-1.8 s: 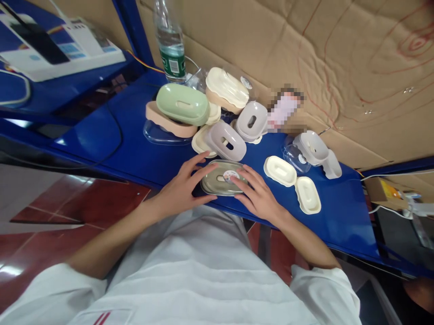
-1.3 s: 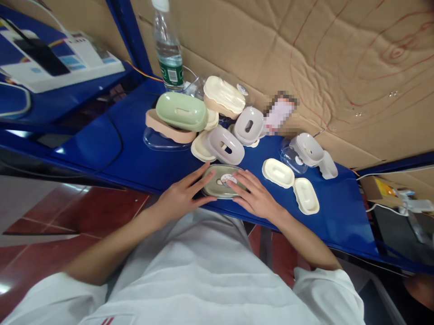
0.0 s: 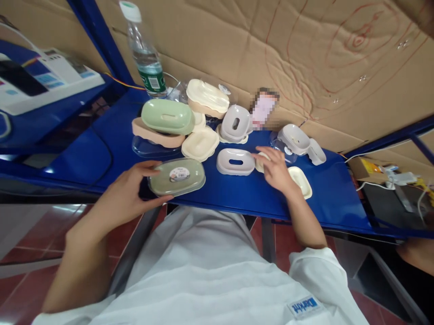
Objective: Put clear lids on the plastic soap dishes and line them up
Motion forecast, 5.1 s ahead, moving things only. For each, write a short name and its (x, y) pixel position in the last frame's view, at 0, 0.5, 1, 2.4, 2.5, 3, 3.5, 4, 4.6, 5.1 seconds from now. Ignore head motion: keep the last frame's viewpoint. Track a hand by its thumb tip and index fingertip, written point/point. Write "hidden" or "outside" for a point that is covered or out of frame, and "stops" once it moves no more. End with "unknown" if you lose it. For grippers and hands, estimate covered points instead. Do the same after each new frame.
green soap dish: (177, 179) (161, 168) (157, 168) stops
large clear lid with sticker: (178, 175) (161, 165) stops
lavender soap dish: (235, 162) (235, 162) (235, 162) (235, 164) (236, 165) (230, 170) (229, 168) (229, 171) (229, 172) (229, 167)
cream drip tray: (262, 162) (263, 163) (266, 163) (236, 177) (236, 178) (230, 183) (229, 171) (231, 183) hidden hidden
small clear lid with sticker: (283, 147) (283, 147) (283, 147) (283, 147) (283, 147) (283, 147) (247, 155) (230, 167) (231, 168) (231, 164)
left hand: (171, 196)/(161, 171) (160, 183)/(148, 156) (222, 189)/(230, 174) (224, 183)/(231, 168) (219, 180)/(231, 169) (217, 184)/(227, 180) (216, 180)/(221, 165) (218, 180)/(219, 158) (218, 182)/(220, 167) (216, 180)/(219, 163)
right hand: (266, 165)/(251, 156) (266, 162)/(256, 152) (264, 163)/(263, 158) (247, 180)/(240, 163) (247, 181)/(240, 164) (245, 184)/(236, 170) (250, 173)/(248, 153) (247, 177)/(239, 164) (238, 186)/(230, 175) (239, 181)/(232, 166)

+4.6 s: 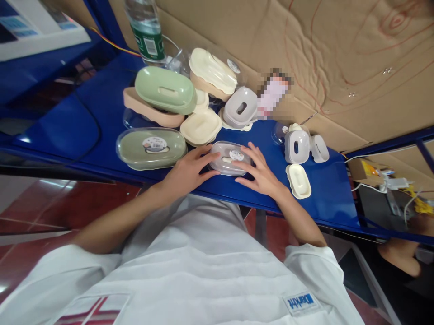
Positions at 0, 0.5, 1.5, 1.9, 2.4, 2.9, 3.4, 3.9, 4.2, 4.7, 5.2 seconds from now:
lavender soap dish: (231, 160) (232, 155) (231, 161) (229, 161) (330, 164) (324, 182) stops
small clear lid with sticker: (232, 156) (233, 152) (232, 158) (231, 159) (332, 163) (325, 181) stops
cream drip tray: (201, 126) (201, 126) (201, 126) (201, 126) (201, 126) (200, 124) (229, 159) (230, 164) (232, 174) (230, 167) hidden
lavender soap dish: (241, 107) (241, 107) (241, 107) (241, 107) (241, 107) (241, 107) (246, 128) (245, 150) (232, 161) (230, 165) (231, 166)
small clear lid with sticker: (230, 65) (230, 65) (230, 65) (230, 65) (230, 65) (230, 65) (230, 65) (230, 65) (230, 65) (230, 65) (236, 71)
left hand: (217, 170)/(220, 155) (215, 167)/(220, 150) (218, 174)/(223, 158) (216, 174)/(222, 158) (219, 175)/(225, 164) (219, 171)/(225, 158) (220, 182)/(227, 179) (217, 176)/(223, 172) (216, 171)/(228, 162) (219, 177)/(218, 173) (219, 178)/(220, 174)
right hand: (237, 176)/(230, 164) (239, 171)/(233, 154) (237, 176)/(234, 158) (236, 176)/(230, 158) (317, 177)/(343, 165) (282, 158)/(293, 136) (246, 147)/(239, 135) (246, 169)/(245, 155) (236, 176)/(231, 169) (247, 153)/(240, 143) (232, 78)/(234, 70)

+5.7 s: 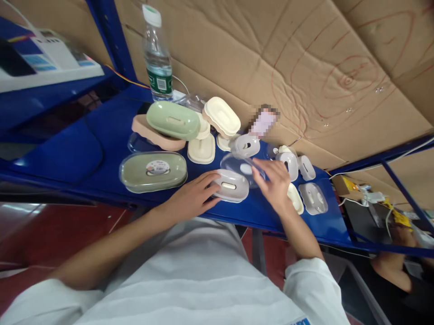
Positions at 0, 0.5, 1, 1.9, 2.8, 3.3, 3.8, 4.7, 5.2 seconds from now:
lavender soap dish: (229, 185) (234, 185) (231, 185) (235, 176) (227, 176) (251, 169) (337, 227) (336, 216) (336, 216)
small clear lid with sticker: (241, 169) (259, 177) (232, 182) (237, 172) (229, 174) (253, 167) (339, 226) (337, 215) (337, 215)
cream drip tray: (296, 199) (296, 199) (296, 199) (296, 199) (296, 199) (296, 199) (296, 199) (224, 175) (227, 183)
left hand: (219, 197)/(220, 192) (219, 196)/(222, 191) (220, 196)/(226, 166) (218, 192)/(225, 170) (217, 189)/(219, 175) (216, 188)/(219, 163) (219, 200)/(224, 194) (219, 199)/(229, 187) (216, 193)/(220, 190)
right hand: (253, 168)/(250, 162) (267, 170)/(264, 168) (231, 199)/(221, 196) (240, 188)/(241, 162) (233, 193)/(236, 165) (249, 189)/(254, 164) (328, 228)/(352, 221) (264, 168)/(261, 158) (273, 167)/(284, 157)

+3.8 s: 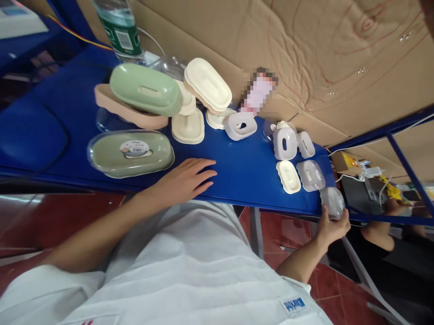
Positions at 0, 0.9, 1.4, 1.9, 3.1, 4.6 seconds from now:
lavender soap dish: (332, 203) (332, 194) stops
small clear lid with sticker: (334, 202) (333, 193) stops
cream drip tray: (288, 176) (216, 157) (220, 165) (214, 177) hidden hidden
lavender soap dish: (285, 144) (285, 144) (281, 137) (226, 164) (209, 161) (226, 174)
lavender soap dish: (241, 125) (241, 125) (241, 125) (241, 125) (229, 156) (225, 160)
left hand: (211, 183)/(217, 176) (210, 182)/(221, 169) (206, 176)/(211, 172) (207, 176)/(218, 153) (211, 174)/(215, 151) (211, 178)/(216, 164)
right hand: (323, 205)/(347, 197) (258, 147)/(255, 136) (270, 146)/(281, 135) (227, 185)/(224, 165) (229, 175)/(221, 163) (245, 152)/(233, 135)

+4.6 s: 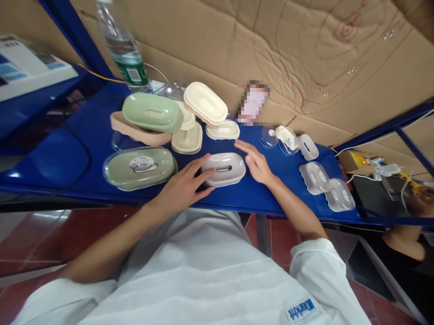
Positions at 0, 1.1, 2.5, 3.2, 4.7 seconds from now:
lavender soap dish: (225, 181) (226, 190) (218, 181) (215, 176) (218, 176)
lavender soap dish: (224, 168) (226, 177) (216, 164) (212, 162) (212, 159)
cream drip tray: (222, 130) (229, 144) (247, 161) stops
cream drip tray: (205, 102) (205, 102) (205, 102) (205, 102) (218, 118)
small clear lid with sticker: (269, 136) (269, 136) (264, 141) (266, 149) hidden
left hand: (212, 186)/(216, 172) (214, 193)/(217, 178) (202, 178)/(210, 170) (202, 181)/(214, 173) (206, 181)/(218, 169)
right hand: (242, 159)/(231, 143) (237, 155)/(237, 153) (261, 146)/(263, 138) (258, 148)/(266, 140) (234, 134)/(229, 129)

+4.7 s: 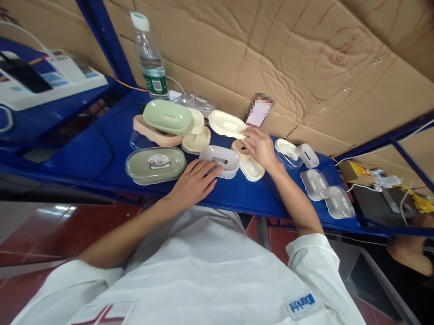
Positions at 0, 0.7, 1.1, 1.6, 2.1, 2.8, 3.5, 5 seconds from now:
lavender soap dish: (225, 174) (224, 159) stops
lavender soap dish: (220, 160) (224, 148) stops
cream drip tray: (252, 168) (252, 168) (252, 168) (262, 171) (237, 190) (237, 191) (234, 181) hidden
small peach soap dish: (240, 147) (256, 151) (232, 181) (232, 181) (235, 178) (236, 181) stops
small clear lid with sticker: hidden hidden (282, 168) (282, 168) (282, 168) (282, 168) (282, 168) (235, 180)
left hand: (213, 180)/(225, 170) (219, 184)/(229, 174) (221, 198)/(223, 189) (223, 194)/(218, 185) (219, 189)/(217, 183) (220, 191)/(226, 183) (218, 191)/(226, 183) (219, 194)/(225, 180)
right hand: (240, 139)/(236, 134) (251, 161)/(252, 152) (242, 190)/(237, 176) (268, 188)/(265, 182) (251, 196)/(249, 191) (250, 198)/(249, 186) (264, 187)/(267, 172) (245, 200)/(243, 188)

